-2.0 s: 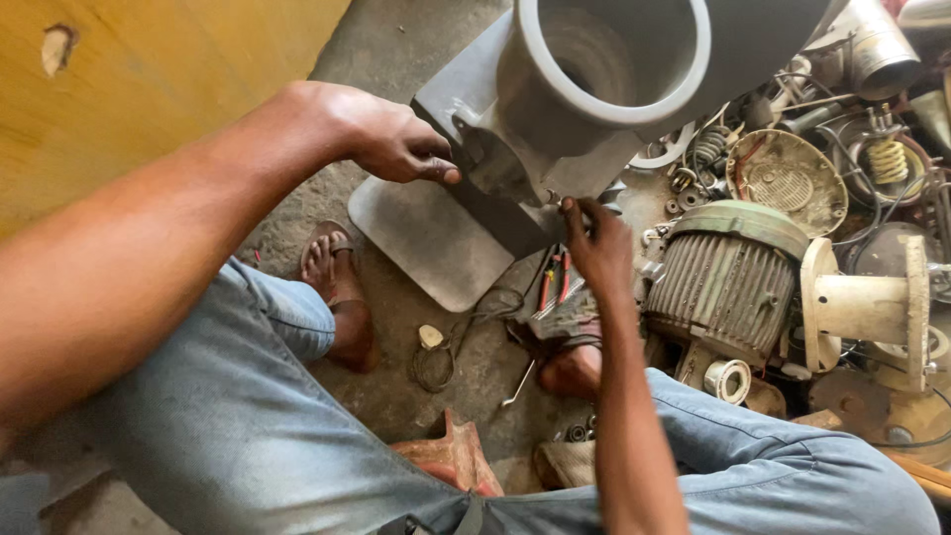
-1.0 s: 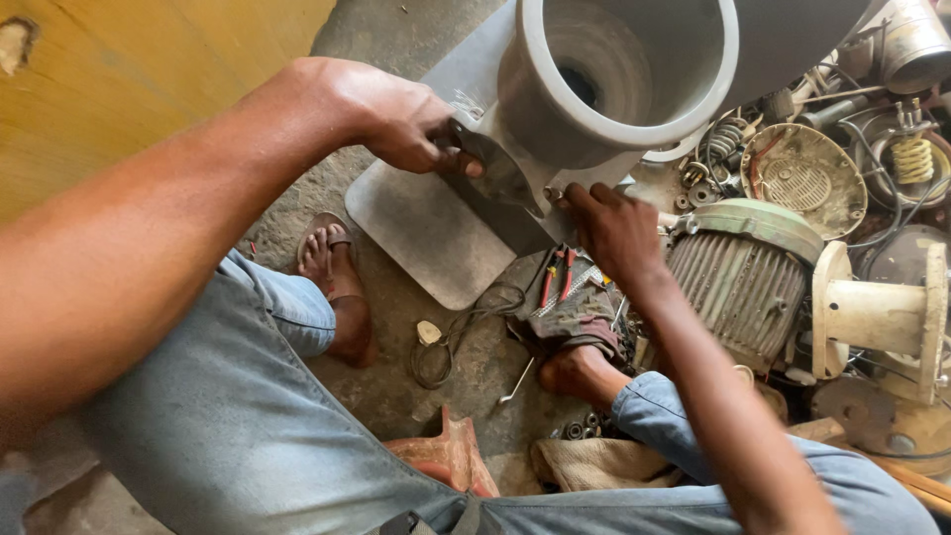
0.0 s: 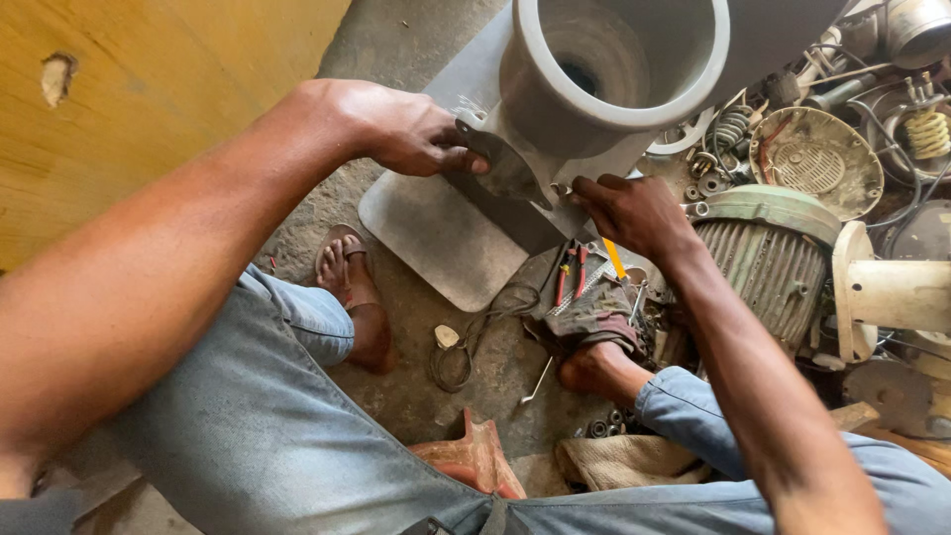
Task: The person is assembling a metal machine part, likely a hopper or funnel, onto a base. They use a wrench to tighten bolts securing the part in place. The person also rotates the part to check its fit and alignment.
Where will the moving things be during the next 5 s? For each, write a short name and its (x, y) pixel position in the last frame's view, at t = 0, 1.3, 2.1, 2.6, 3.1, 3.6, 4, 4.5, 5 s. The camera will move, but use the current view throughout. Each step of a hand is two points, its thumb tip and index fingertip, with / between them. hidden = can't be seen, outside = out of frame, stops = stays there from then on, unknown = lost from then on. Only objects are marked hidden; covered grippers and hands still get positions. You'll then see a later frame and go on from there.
grey metal machine with hopper: (576, 126) (602, 135) (582, 140) (600, 138) (593, 128) (598, 138) (588, 136) (594, 144) (588, 143)
silver ring wrench: (627, 199) (639, 217) (624, 195) (613, 242) (605, 253) (637, 215) (634, 203) (625, 181) (624, 177)
left hand: (478, 167)/(472, 154) (479, 175)/(479, 159) (482, 165)/(490, 161) (513, 155)/(491, 146) (484, 162)/(479, 163) (487, 174)/(483, 170) (488, 176)/(485, 167) (495, 193)/(453, 168) (510, 183)/(472, 132)
right hand: (585, 202)/(576, 190) (589, 200)/(590, 200) (577, 198)/(581, 195) (574, 197)/(588, 208) (578, 203)/(580, 207) (626, 195)/(611, 202) (579, 194)/(584, 191) (588, 196)/(577, 186) (576, 193)/(573, 178)

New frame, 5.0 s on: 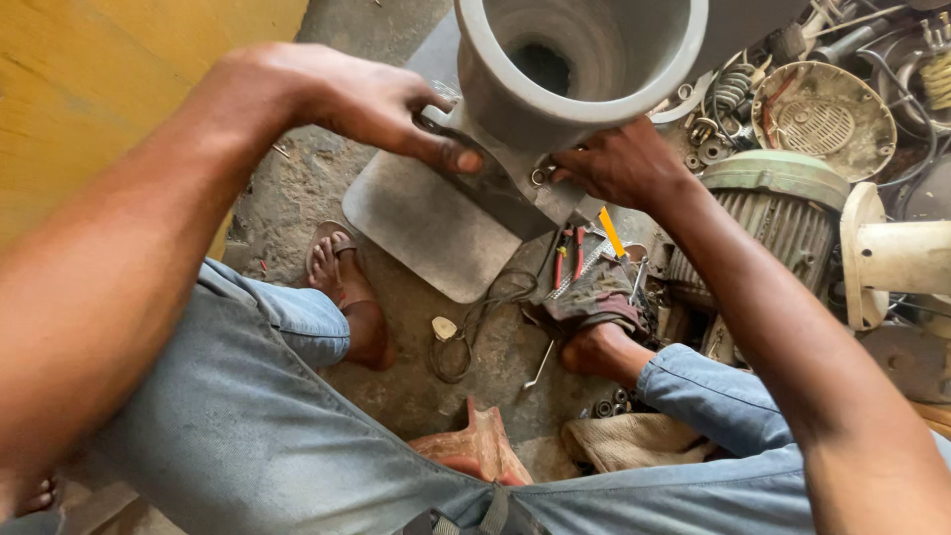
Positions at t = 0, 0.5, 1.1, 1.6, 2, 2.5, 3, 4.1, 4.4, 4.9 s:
silver ring wrench: (602, 152) (607, 192) (593, 219) (614, 207) (618, 159) (610, 164) (612, 154) (607, 166) (608, 150) (605, 155)
left hand: (465, 174)/(432, 125) (470, 140)/(453, 99) (456, 150)/(446, 114) (462, 166)/(422, 137) (463, 165)/(440, 132) (468, 169)/(424, 137) (492, 164)/(493, 86) (482, 163)/(492, 77) (487, 166)/(491, 82) (490, 169)/(491, 83)
right hand: (553, 174)/(549, 159) (546, 174)/(570, 181) (545, 190)/(558, 193) (577, 188)/(578, 184) (573, 180)/(572, 176) (570, 174)/(565, 164) (568, 177)/(574, 164) (555, 170)/(561, 167) stops

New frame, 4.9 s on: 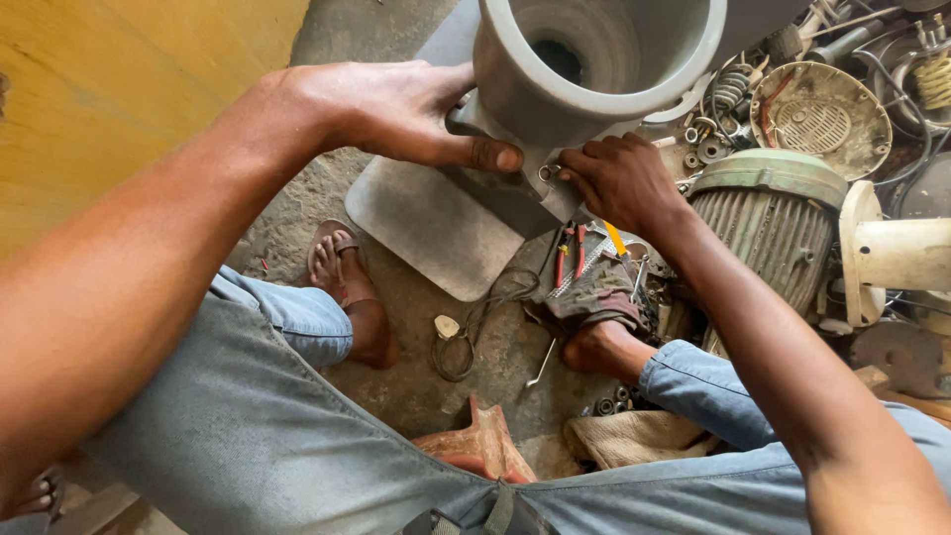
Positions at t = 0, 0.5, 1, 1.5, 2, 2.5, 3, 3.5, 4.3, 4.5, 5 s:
grey metal machine with hopper: (556, 116) (549, 115) (557, 119) (574, 123) (564, 113) (555, 111) (564, 119) (560, 129) (560, 108) (558, 105) (567, 115)
silver ring wrench: (612, 156) (613, 149) (622, 175) (614, 210) (628, 189) (622, 180) (626, 190) (617, 213) (628, 158) (621, 142) (619, 149)
left hand: (503, 174)/(500, 86) (506, 168)/(507, 77) (515, 161)/(506, 73) (531, 156)/(515, 63) (519, 159)/(504, 72) (524, 167)/(521, 62) (531, 164)/(517, 55) (540, 154)/(519, 61) (509, 163)/(513, 58) (507, 163)/(513, 55) (520, 168)/(502, 43)
right hand: (562, 173)/(563, 162) (558, 173)/(556, 161) (562, 175)/(574, 170) (565, 180)/(577, 190) (573, 171)/(581, 173) (564, 176)/(571, 175) (564, 174)/(576, 174) (569, 170)/(580, 180) (566, 172)/(579, 169) (558, 168)/(555, 145) (556, 175)/(567, 149)

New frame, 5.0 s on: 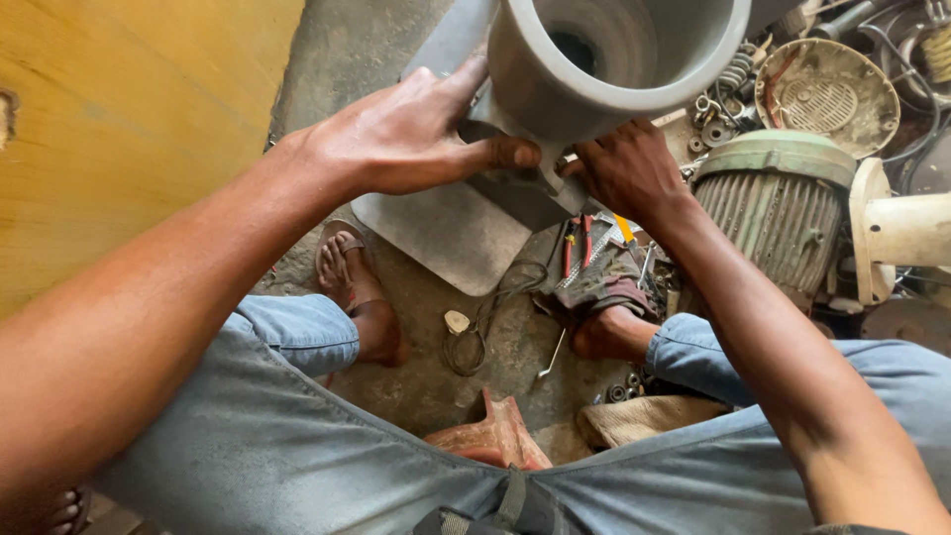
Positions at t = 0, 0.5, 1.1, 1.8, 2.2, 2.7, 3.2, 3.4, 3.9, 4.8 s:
grey metal machine with hopper: (571, 110) (580, 150) (603, 78) (614, 60) (615, 60) (614, 123) (594, 138) (575, 139) (591, 104) (591, 104)
silver ring wrench: (624, 140) (632, 150) (615, 180) (623, 189) (631, 198) (642, 180) (634, 211) (632, 223) (625, 250) (529, 234)
left hand: (527, 167)/(501, 44) (523, 166)/(507, 32) (446, 44)/(405, 18) (448, 83)/(436, 56) outside (487, 75)/(460, 54) (472, 96)/(443, 82) (464, 107)/(437, 92) (445, 151)/(425, 133) (493, 175)/(470, 169)
right hand: (562, 170)/(572, 143) (567, 169)/(578, 153) (616, 143)/(626, 147) (617, 153)/(617, 162) (607, 178)/(616, 182) (634, 134)/(636, 139) (637, 117)/(633, 109) (601, 137)/(610, 128) (615, 236)/(611, 238) (511, 191)/(500, 213)

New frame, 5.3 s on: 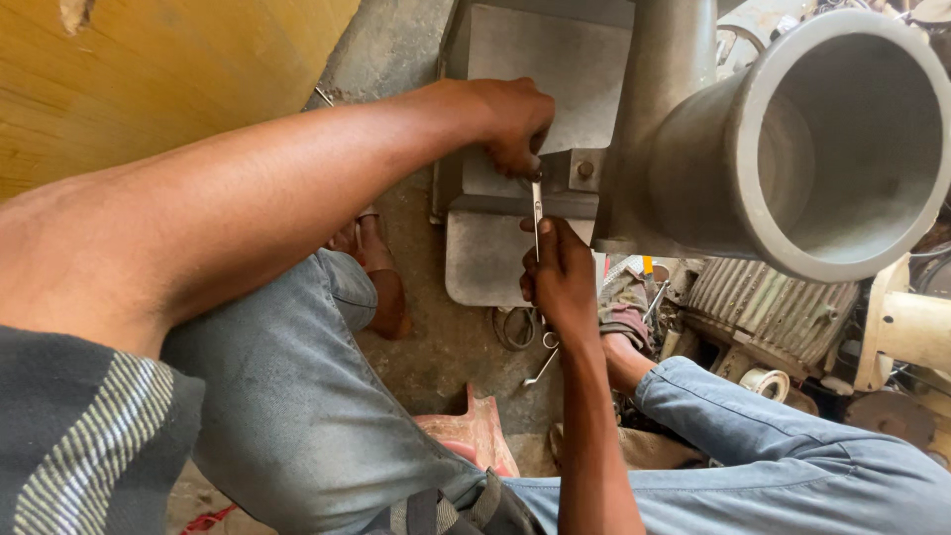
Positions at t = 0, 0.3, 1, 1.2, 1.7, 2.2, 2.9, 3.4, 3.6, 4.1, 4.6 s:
silver ring wrench: (541, 253) (532, 248) (452, 214) (485, 237) (545, 247) (453, 207) (542, 249) (539, 257) (539, 253) (463, 186) (522, 260)
left hand: (531, 176)/(510, 168) (530, 173)/(513, 165) (520, 173)/(508, 151) (516, 174)/(502, 160) (532, 174)/(509, 159) (524, 174)/(519, 146) (530, 181)/(505, 167) (529, 180)/(510, 164) (535, 179)/(519, 162) (528, 161)/(543, 133) (514, 175)/(490, 169)
right hand: (543, 222)/(520, 229) (539, 222)/(514, 228) (479, 193)/(461, 192) (499, 212)/(479, 213) (546, 216)/(525, 230) (480, 190)/(465, 188) (547, 228)/(527, 235) (542, 222)/(521, 232) (545, 220)/(523, 228) (481, 178)/(469, 165) (527, 231)/(502, 234)

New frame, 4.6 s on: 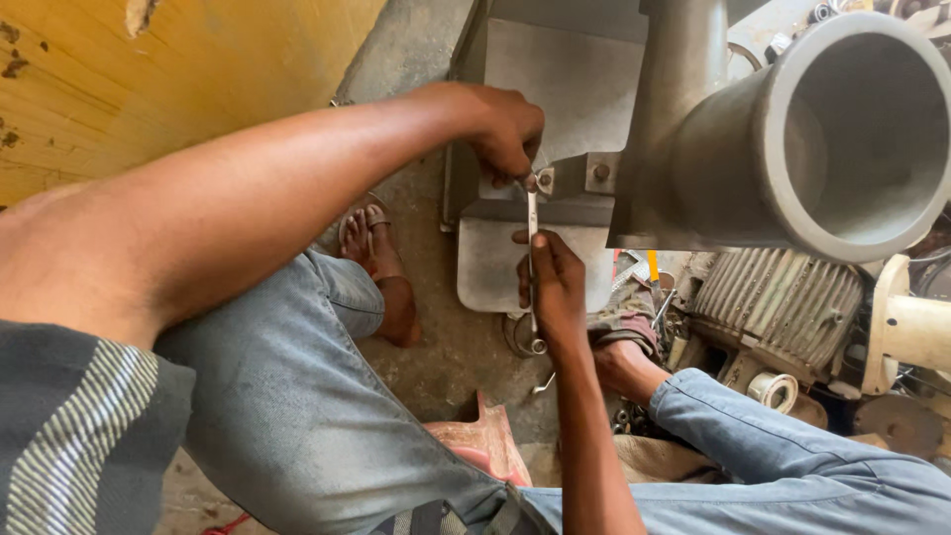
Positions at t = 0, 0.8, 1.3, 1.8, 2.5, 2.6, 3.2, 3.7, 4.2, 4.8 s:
silver ring wrench: (535, 265) (573, 256) (552, 250) (544, 260) (466, 205) (468, 204) (538, 244) (543, 258) (470, 212) (548, 245)
left hand: (527, 183)/(504, 179) (541, 186)/(515, 190) (549, 177)/(531, 163) (535, 183)/(518, 175) (539, 186)/(528, 167) (540, 186)/(527, 168) (546, 173)/(524, 164) (538, 184)/(523, 173) (534, 182)/(526, 160) (532, 174)/(511, 173)
right hand: (540, 236)/(515, 241) (570, 231)/(547, 241) (560, 227)/(536, 232) (546, 232)/(524, 232) (472, 174)/(498, 169) (485, 187)/(502, 181) (546, 227)/(519, 235) (551, 231)/(527, 244) (496, 189)/(476, 188) (554, 222)/(533, 235)

